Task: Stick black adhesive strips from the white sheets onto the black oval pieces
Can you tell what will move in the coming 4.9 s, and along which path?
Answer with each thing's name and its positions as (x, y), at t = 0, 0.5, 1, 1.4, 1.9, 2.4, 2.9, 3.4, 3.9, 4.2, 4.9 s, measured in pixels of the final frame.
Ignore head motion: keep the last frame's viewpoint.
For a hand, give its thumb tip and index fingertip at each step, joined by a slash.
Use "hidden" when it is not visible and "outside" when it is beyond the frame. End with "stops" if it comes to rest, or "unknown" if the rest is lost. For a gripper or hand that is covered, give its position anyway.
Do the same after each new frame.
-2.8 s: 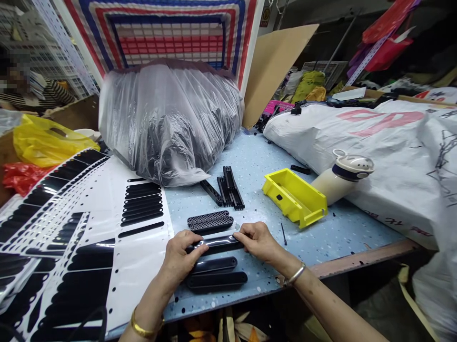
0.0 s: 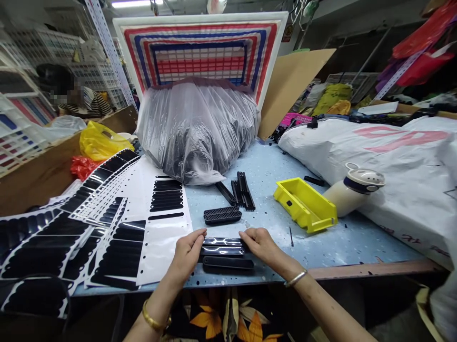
black oval piece: (222, 252) (232, 253) (229, 249) stops
white sheet of black adhesive strips: (166, 216) (166, 216) (166, 216) (166, 218) (172, 219) (165, 272) (163, 292) (164, 292) (177, 269) (167, 240) (168, 222)
black adhesive strip: hidden hidden hidden hidden hidden hidden hidden (161, 272) (172, 245) (207, 210) (218, 228)
left hand: (203, 236)/(208, 231) (210, 243)/(210, 230) (167, 270)/(164, 244) (140, 289)/(153, 286) (143, 237)/(144, 233) (139, 307)/(137, 309) (135, 282)/(130, 304) (147, 275)/(150, 279) (171, 248)/(170, 260) (152, 221)/(154, 228) (202, 214)/(200, 228)
right hand: (239, 231)/(251, 246) (256, 256)/(248, 251) (272, 238)/(268, 242) (186, 272)/(175, 269) (171, 235)/(176, 234) (175, 247)/(174, 253) (172, 288)/(169, 292) (163, 279)/(157, 268) (162, 248)/(173, 252) (208, 203)/(212, 209) (236, 232)/(228, 235)

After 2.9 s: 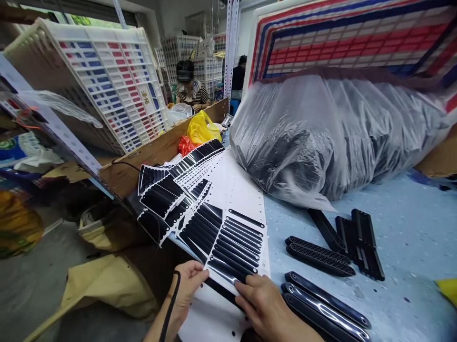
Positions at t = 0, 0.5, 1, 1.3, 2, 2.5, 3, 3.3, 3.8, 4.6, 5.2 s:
black oval piece: (321, 261) (321, 261) (321, 261) (321, 261) (321, 261) (321, 261) (321, 261) (321, 261) (321, 261) (323, 275) (324, 276)
white sheet of black adhesive strips: (225, 290) (235, 296) (258, 289) (241, 245) (246, 229) stops
black adhesive strip: hidden (240, 278) (262, 262) (319, 251) (345, 291) (348, 299) (329, 260) (344, 273) (335, 282) (334, 277) (324, 275)
left hand: (211, 266)/(202, 280) (231, 273)/(230, 277) (266, 269)/(260, 279) (237, 221)/(235, 228) (314, 254)/(299, 265) (312, 254)/(299, 263) (305, 247)/(292, 251) (319, 255)/(306, 260) (321, 265)/(306, 269) (295, 262)/(300, 262) (294, 264)/(297, 258)
right hand: (238, 296)/(233, 296) (242, 287)/(237, 271) (253, 260)/(259, 269) (335, 247)/(324, 253) (400, 328)/(366, 313) outside/(379, 331) (424, 314)/(395, 291) (381, 295)/(368, 281) (365, 305)/(357, 311) (361, 296)/(355, 295) (357, 293)/(346, 284)

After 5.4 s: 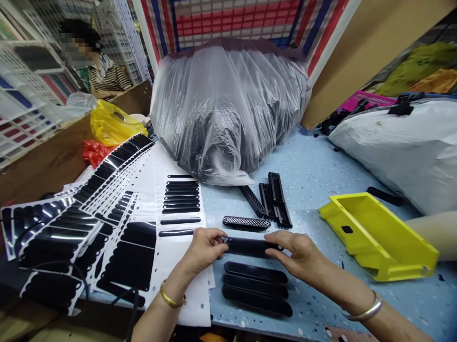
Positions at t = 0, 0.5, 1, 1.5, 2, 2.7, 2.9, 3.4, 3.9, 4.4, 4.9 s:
black adhesive strip: (250, 244) (250, 243) (249, 243) (250, 244) (251, 244) (253, 245) (253, 245) (253, 245) (256, 246) stops
left hand: (227, 248)/(230, 240) (227, 247)/(230, 240) (227, 247)/(230, 240) (228, 245)/(229, 240) (229, 241)/(229, 239) (233, 235)/(228, 242) (232, 235)/(228, 243) (233, 238)/(232, 245) stops
right hand: (270, 247)/(262, 245) (265, 248)/(263, 250) (265, 248)/(263, 252) (265, 249)/(263, 252) (264, 248)/(264, 253) (265, 249)/(265, 255) (264, 249)/(265, 255) (263, 250)/(261, 251) (263, 249)/(258, 248) (266, 250)/(257, 247) (269, 252)/(258, 244)

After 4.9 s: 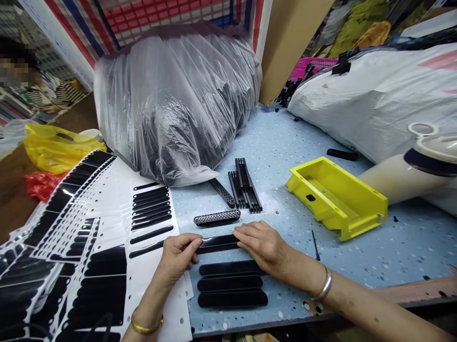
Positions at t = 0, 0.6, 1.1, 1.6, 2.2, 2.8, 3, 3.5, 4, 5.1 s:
black oval piece: (222, 244) (221, 243) (221, 244) (219, 249) (218, 247) (221, 247) (227, 247) (217, 253) stops
white sheet of black adhesive strips: (151, 248) (151, 248) (151, 248) (151, 248) (151, 248) (151, 248) (151, 248) (158, 237) (158, 311) outside
black adhesive strip: (221, 241) (221, 241) (221, 240) (219, 246) (218, 243) (221, 244) (227, 244) (218, 253) stops
left hand: (204, 239)/(205, 240) (204, 239)/(205, 241) (203, 240)/(206, 243) (202, 242)/(206, 244) (201, 241)/(205, 247) (204, 232)/(205, 247) (222, 235)/(210, 241) (163, 312)/(156, 275) unknown
right hand: (239, 241)/(229, 235) (240, 241)/(231, 237) (247, 240)/(241, 230) (233, 236)/(242, 234) (240, 230)/(245, 238) (238, 224)/(253, 240) (237, 229)/(253, 246) (217, 240)/(221, 244) (155, 318)/(152, 292) (123, 327)/(141, 323)

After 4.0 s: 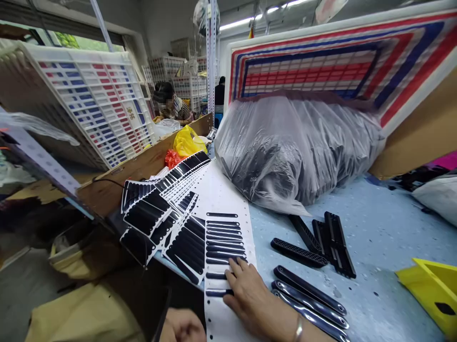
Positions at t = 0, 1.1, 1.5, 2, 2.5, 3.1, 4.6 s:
black oval piece: (298, 254) (298, 254) (298, 254) (298, 254) (298, 254) (298, 254) (302, 268)
white sheet of black adhesive strips: (226, 292) (243, 308) (224, 241) (231, 238) stops
black adhesive strip: hidden (240, 277) (300, 246) (297, 249) (294, 252) (304, 259) (302, 266)
right hand: (227, 294)/(224, 273) (235, 277)/(234, 286) (323, 246)/(312, 243) unknown

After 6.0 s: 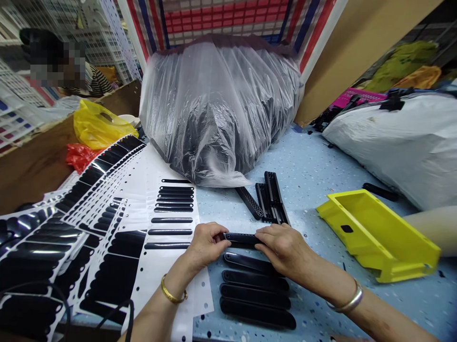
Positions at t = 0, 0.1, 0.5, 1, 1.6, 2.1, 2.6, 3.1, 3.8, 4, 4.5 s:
left hand: (228, 242)/(232, 237) (228, 242)/(232, 237) (229, 242)/(232, 236) (228, 242)/(232, 237) (228, 243)/(232, 237) (229, 242)/(232, 236) (228, 243)/(231, 235) (226, 234)/(231, 230) (228, 228)/(230, 238) (230, 231)/(232, 239) (229, 232)/(233, 240)

